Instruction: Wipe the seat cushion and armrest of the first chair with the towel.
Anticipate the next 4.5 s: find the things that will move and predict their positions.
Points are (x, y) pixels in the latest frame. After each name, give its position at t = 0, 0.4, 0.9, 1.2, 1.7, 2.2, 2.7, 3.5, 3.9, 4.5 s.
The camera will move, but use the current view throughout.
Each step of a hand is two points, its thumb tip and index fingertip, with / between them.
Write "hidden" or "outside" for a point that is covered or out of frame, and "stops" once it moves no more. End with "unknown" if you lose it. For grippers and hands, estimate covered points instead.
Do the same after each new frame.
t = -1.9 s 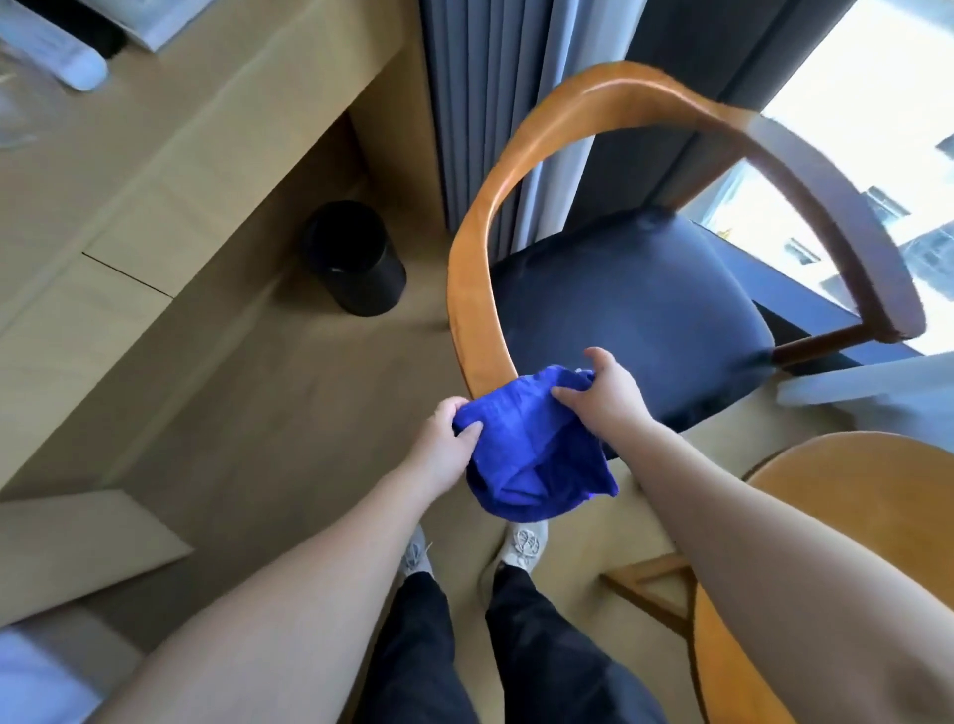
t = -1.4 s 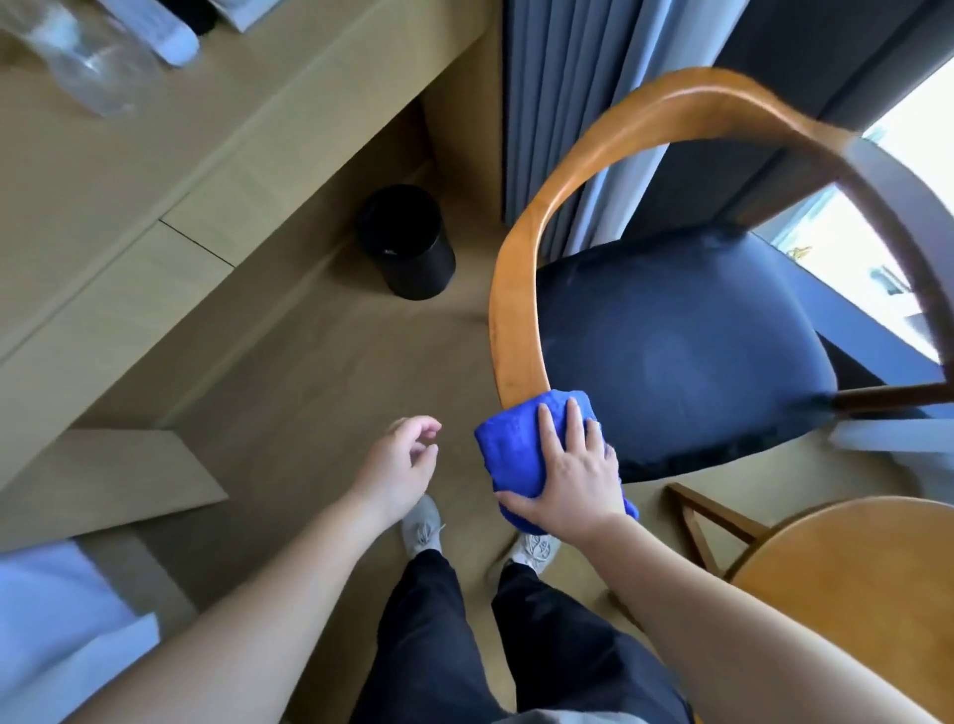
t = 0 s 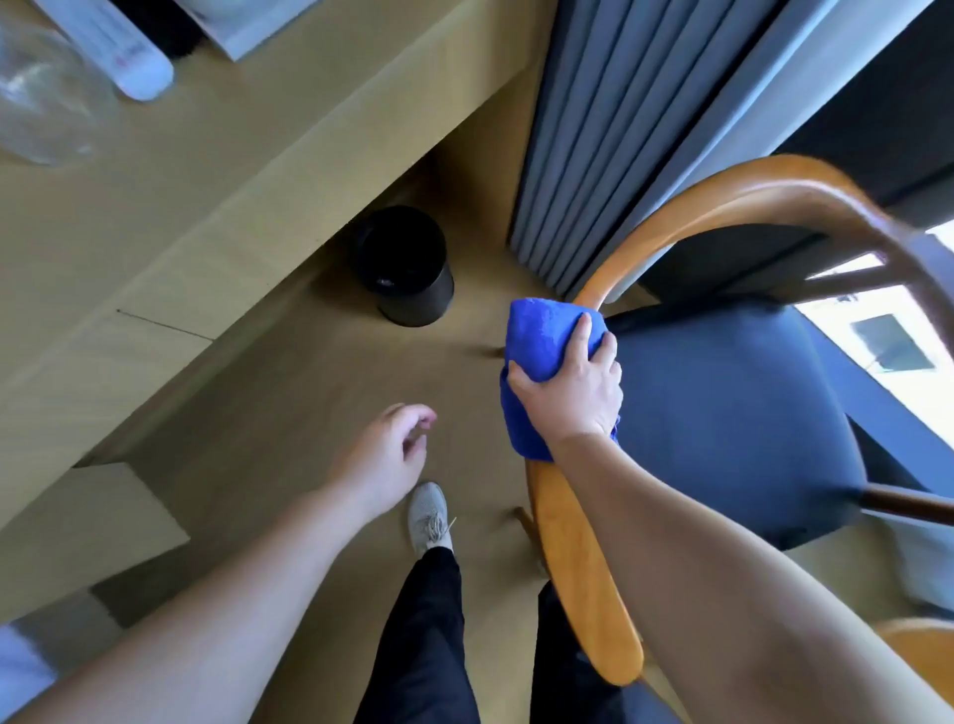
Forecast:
blue towel: (552, 376) (565, 357) (566, 358) (605, 280) (643, 242) (718, 199) (803, 184) (921, 255) outside outside
left hand: (419, 436)/(434, 416) (445, 429)/(459, 408) (459, 412)/(472, 394) (477, 390)/(490, 373) (564, 313)/(565, 295) (587, 313)/(571, 287) (666, 242)/(635, 207) (659, 247)/(627, 222) (664, 247)/(633, 215) (783, 400)/(786, 375)
right hand: (514, 363)/(585, 316) (532, 432)/(521, 341) (584, 427)/(506, 355) (602, 338)/(538, 292) (634, 279)/(581, 242) (698, 242)/(660, 172) (780, 215)/(801, 133) (899, 271)/(943, 218) (929, 314)/outside outside

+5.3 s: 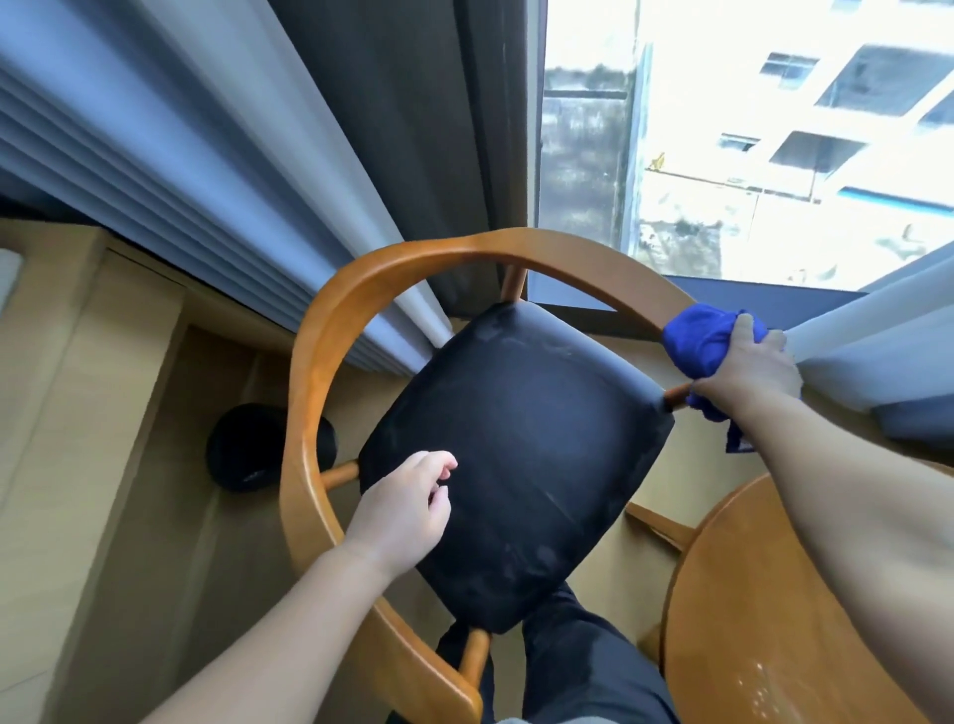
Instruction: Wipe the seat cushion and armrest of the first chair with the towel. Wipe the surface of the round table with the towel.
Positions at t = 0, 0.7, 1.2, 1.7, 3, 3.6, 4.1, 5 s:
blue towel: (713, 354) (531, 447) (423, 328) (340, 384) (339, 461) (363, 680) outside hidden
left hand: (448, 483)/(459, 457) (325, 528)/(320, 475) (328, 530)/(311, 501) (322, 530)/(315, 500) (315, 537)/(311, 500) (301, 652)/(313, 626) outside unknown
right hand: (686, 399)/(745, 317) (515, 445)/(541, 418) (402, 320)/(426, 306) (326, 386)/(349, 326) (334, 471)/(330, 426) (360, 695)/(366, 589) outside unknown

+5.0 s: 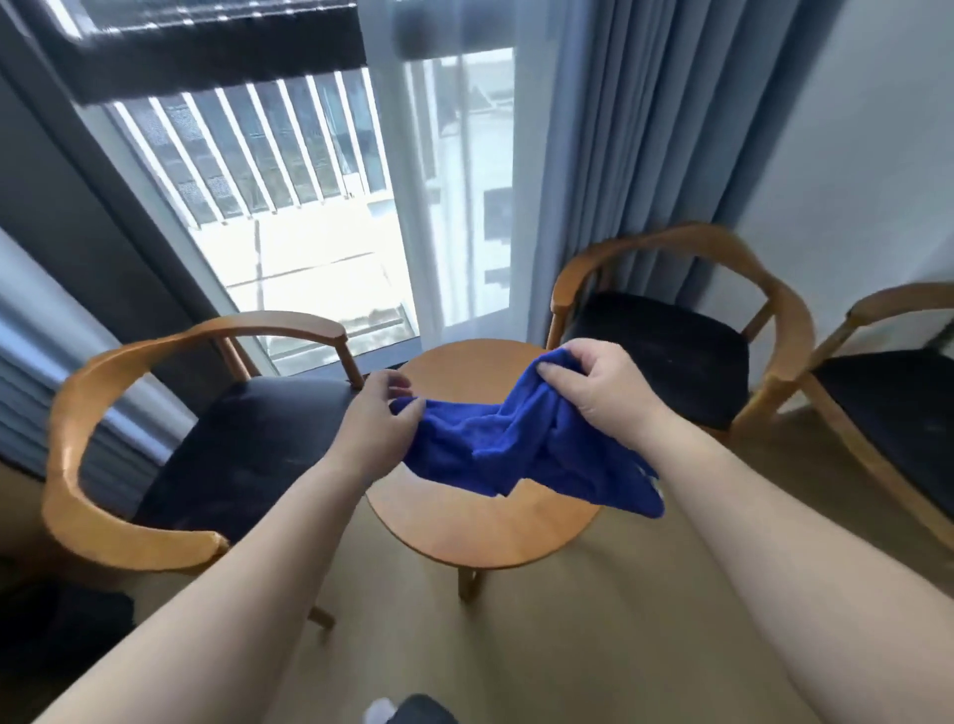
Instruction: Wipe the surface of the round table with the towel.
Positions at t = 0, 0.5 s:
blue towel: (529, 440) (610, 406)
left hand: (424, 395)/(415, 380) (497, 349)/(503, 342)
right hand: (540, 365)/(540, 377) (605, 386)/(611, 360)

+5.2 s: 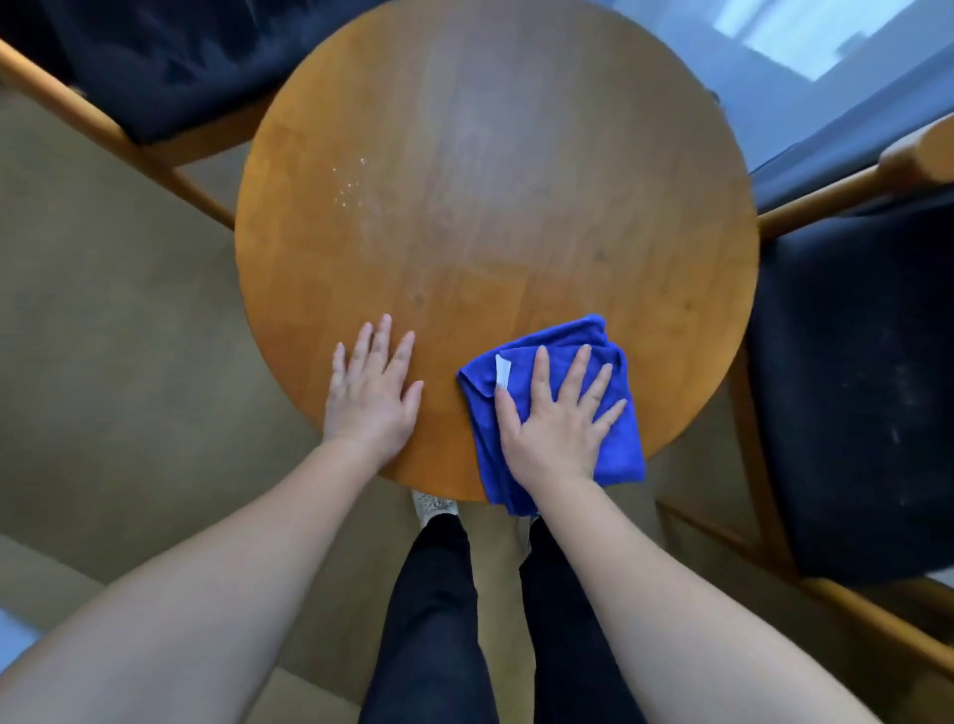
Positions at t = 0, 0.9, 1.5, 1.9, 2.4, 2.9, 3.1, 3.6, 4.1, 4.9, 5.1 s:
blue towel: (552, 412) (594, 252) (488, 429) (448, 428) (463, 256) (454, 147) (437, 162) (387, 377) (311, 318) (323, 128) (345, 100)
left hand: (418, 375)/(405, 326) (412, 376)/(399, 323) (330, 350)/(323, 288) (294, 337)/(275, 264) (295, 338)/(277, 267) (295, 337)/(276, 266) (294, 337)/(277, 268) (235, 334)/(252, 283) (152, 337)/(181, 305) (231, 289)/(246, 255) (275, 264)/(285, 218)
right hand: (498, 392)/(545, 346) (524, 254)/(557, 196) (424, 443)/(454, 387) (378, 446)/(414, 390) (401, 264)/(424, 212) (386, 139)/(419, 90) (373, 167)/(397, 115) (326, 386)/(362, 338) (249, 337)/(271, 286) (263, 139)/(262, 86) (278, 104)/(285, 54)

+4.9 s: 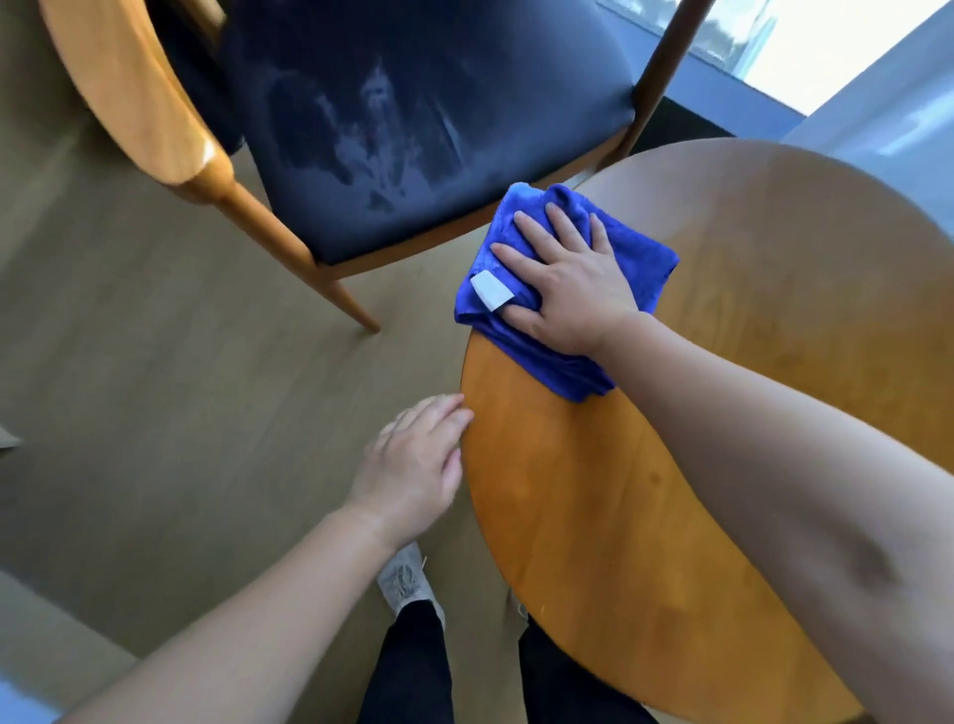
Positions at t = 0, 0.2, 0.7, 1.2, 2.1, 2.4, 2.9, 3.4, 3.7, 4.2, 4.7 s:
blue towel: (563, 288) (586, 260) (684, 245) (811, 317) (931, 431) outside outside outside (908, 253) (689, 179) (900, 247)
left hand: (456, 458)/(469, 418) (507, 435)/(516, 382) (546, 425)/(536, 348) (572, 419)/(547, 347) (669, 426)/(668, 305) (668, 426)/(668, 304) (666, 423)/(668, 303) (671, 426)/(676, 307) (668, 419)/(668, 305) (661, 420)/(665, 306) (670, 420)/(671, 304)
right hand: (500, 299)/(497, 240) (521, 264)/(522, 208) (622, 236)/(635, 184) (747, 296)/(769, 247) (869, 392)/(903, 350) (927, 472)/outside (910, 452)/outside (926, 333)/outside (841, 218)/(906, 181) (630, 156)/(652, 153) (861, 210)/(903, 184)

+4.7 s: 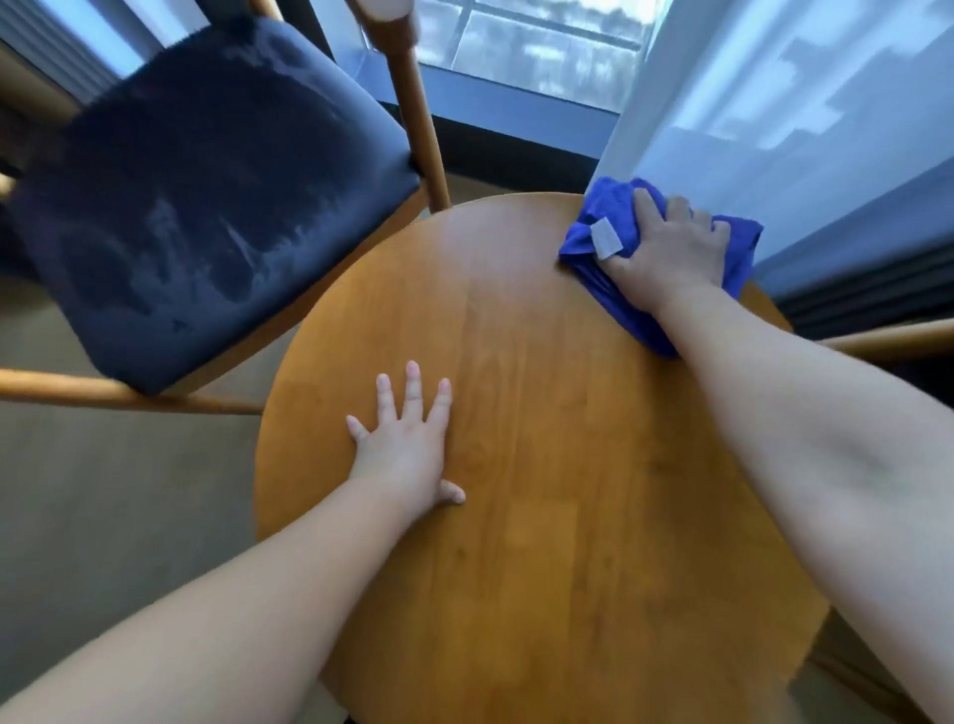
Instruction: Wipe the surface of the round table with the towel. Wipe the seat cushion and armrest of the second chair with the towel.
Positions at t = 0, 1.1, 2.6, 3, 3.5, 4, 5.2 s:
blue towel: (657, 261) outside hidden hidden outside outside (926, 364)
left hand: (466, 489)/(444, 372) outside/(598, 673) unknown
right hand: (602, 239)/(649, 198) outside unknown

